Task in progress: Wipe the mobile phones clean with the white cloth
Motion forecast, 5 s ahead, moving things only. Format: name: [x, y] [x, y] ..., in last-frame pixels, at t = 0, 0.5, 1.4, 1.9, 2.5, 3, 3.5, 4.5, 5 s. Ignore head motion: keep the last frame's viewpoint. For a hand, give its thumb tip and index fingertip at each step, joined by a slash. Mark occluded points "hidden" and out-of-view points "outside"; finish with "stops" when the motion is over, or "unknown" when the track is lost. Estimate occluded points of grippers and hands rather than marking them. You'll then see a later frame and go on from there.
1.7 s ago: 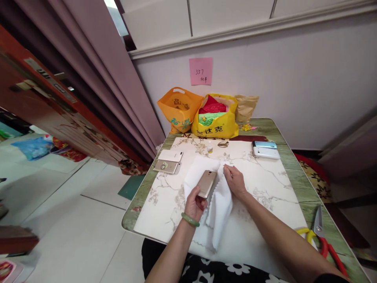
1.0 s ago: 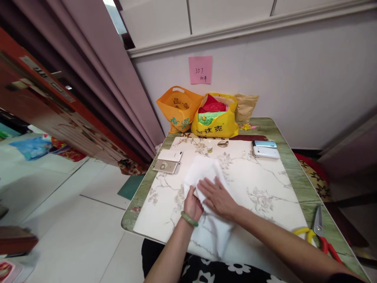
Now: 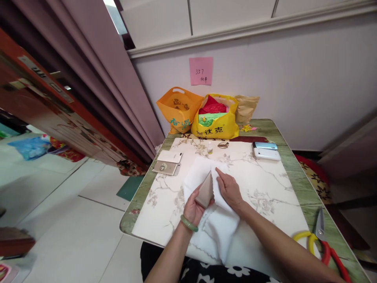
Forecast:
gold keypad phone: [206, 191] hidden hidden [204, 190] [214, 187] [211, 193] [219, 188] [207, 189] [199, 179]
left hand: [200, 190]/[204, 183] [188, 186]/[203, 183] [184, 187]/[202, 182] [197, 188]/[203, 182] [213, 198]/[210, 186] [213, 199]/[212, 188] [223, 203]/[223, 189] [211, 202]/[209, 188] [208, 194]/[200, 180]
right hand: [219, 179]/[215, 169] [209, 212]/[198, 209] [207, 207]/[196, 198] [208, 194]/[204, 181] [231, 171]/[224, 168] [218, 173]/[219, 178] [228, 163]/[226, 172] [217, 168]/[208, 168] [245, 173]/[237, 176]

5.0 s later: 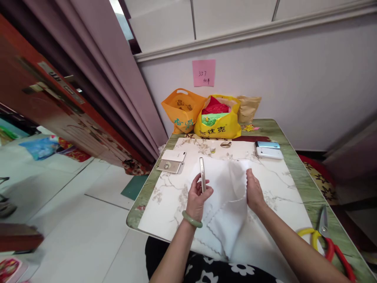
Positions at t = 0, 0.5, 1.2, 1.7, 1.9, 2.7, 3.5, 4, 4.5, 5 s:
gold keypad phone: [203, 175] [206, 182] [211, 191] [214, 185] [211, 198] [208, 198] [211, 190] [212, 189] [212, 189] hidden
left hand: [211, 189]/[203, 176] [204, 186]/[215, 187] [204, 186]/[216, 186] [217, 195]/[207, 183] [218, 202]/[204, 179] [215, 205]/[196, 184] [212, 205]/[196, 184] [215, 206]/[197, 183] [249, 248]/[254, 227] [212, 208]/[194, 183]
right hand: [248, 169]/[240, 173] [209, 208]/[203, 193] [214, 189]/[210, 177] [233, 180]/[227, 176] [217, 196]/[209, 187] [211, 200]/[206, 185] [236, 178]/[233, 170] [263, 177]/[262, 176] [257, 170]/[257, 170] [215, 187]/[210, 183]

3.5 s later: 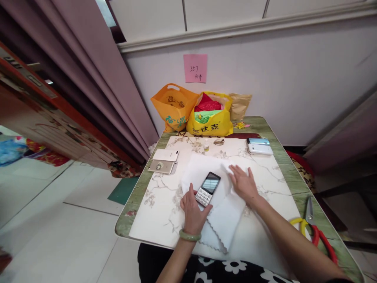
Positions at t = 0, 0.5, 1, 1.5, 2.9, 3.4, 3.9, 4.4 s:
white cloth with scalloped edge: [216, 201] [221, 198] [221, 199] [215, 208] [214, 210] [214, 210] [216, 209] [218, 208]
left hand: [209, 204]/[192, 184] [212, 205]/[192, 183] [248, 245]/[252, 224] [209, 207]/[190, 184] [208, 204]/[190, 185] [206, 205]/[190, 186] [206, 204]/[196, 192] [204, 202]/[198, 190]
right hand: [231, 175]/[228, 168] [256, 173]/[256, 172] [250, 167]/[251, 166] [211, 186]/[205, 182] [207, 201]/[201, 186] [211, 201]/[203, 188] [212, 197]/[209, 181] [227, 172]/[223, 167]

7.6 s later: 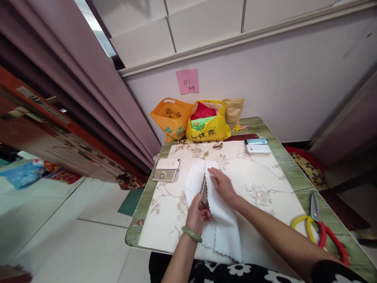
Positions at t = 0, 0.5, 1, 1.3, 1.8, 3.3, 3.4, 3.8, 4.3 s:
gold keypad phone: [204, 190] [202, 192] [201, 194] [201, 196] [202, 192] [209, 193] [209, 193] [213, 198] [216, 195]
left hand: [200, 194]/[206, 197] [191, 195]/[202, 204] [191, 196]/[203, 204] [191, 196]/[203, 204] [191, 197]/[203, 204] [209, 210]/[209, 201] [209, 211]/[209, 201] [214, 215]/[211, 199] [214, 211]/[214, 206]
right hand: [213, 180]/[207, 173] [205, 197]/[197, 194] [208, 191]/[201, 189] stops

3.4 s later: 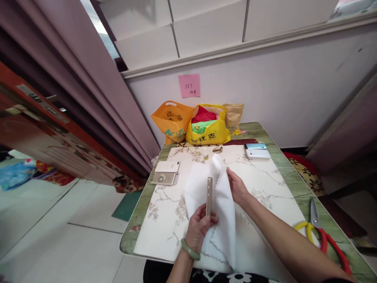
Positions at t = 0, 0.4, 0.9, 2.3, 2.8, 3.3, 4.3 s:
gold keypad phone: [209, 197] [213, 203] [217, 200] [207, 211] [209, 209] [207, 195] hidden
left hand: [210, 216]/[209, 205] [214, 221]/[211, 204] [215, 216]/[214, 211] [207, 197]/[208, 192] [208, 197]/[209, 195] [204, 194]/[209, 193] [193, 196]/[203, 189]

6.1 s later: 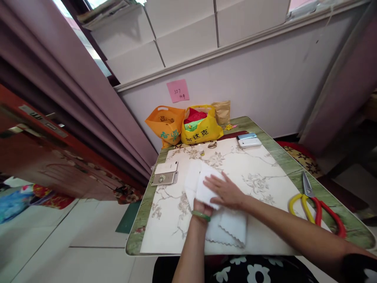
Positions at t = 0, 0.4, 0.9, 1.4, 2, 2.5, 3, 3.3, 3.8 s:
white cloth with scalloped edge: [217, 203] [220, 206] [225, 207] [229, 217] [231, 214] [212, 201] [212, 203] [219, 203] [223, 214]
right hand: [211, 194]/[206, 179] [230, 228]/[222, 216] [253, 237]/[257, 238] [254, 223]/[255, 225] [219, 174]/[220, 177] [197, 210]/[188, 193] [205, 204]/[197, 188] [210, 188]/[208, 172] [210, 214]/[203, 190]

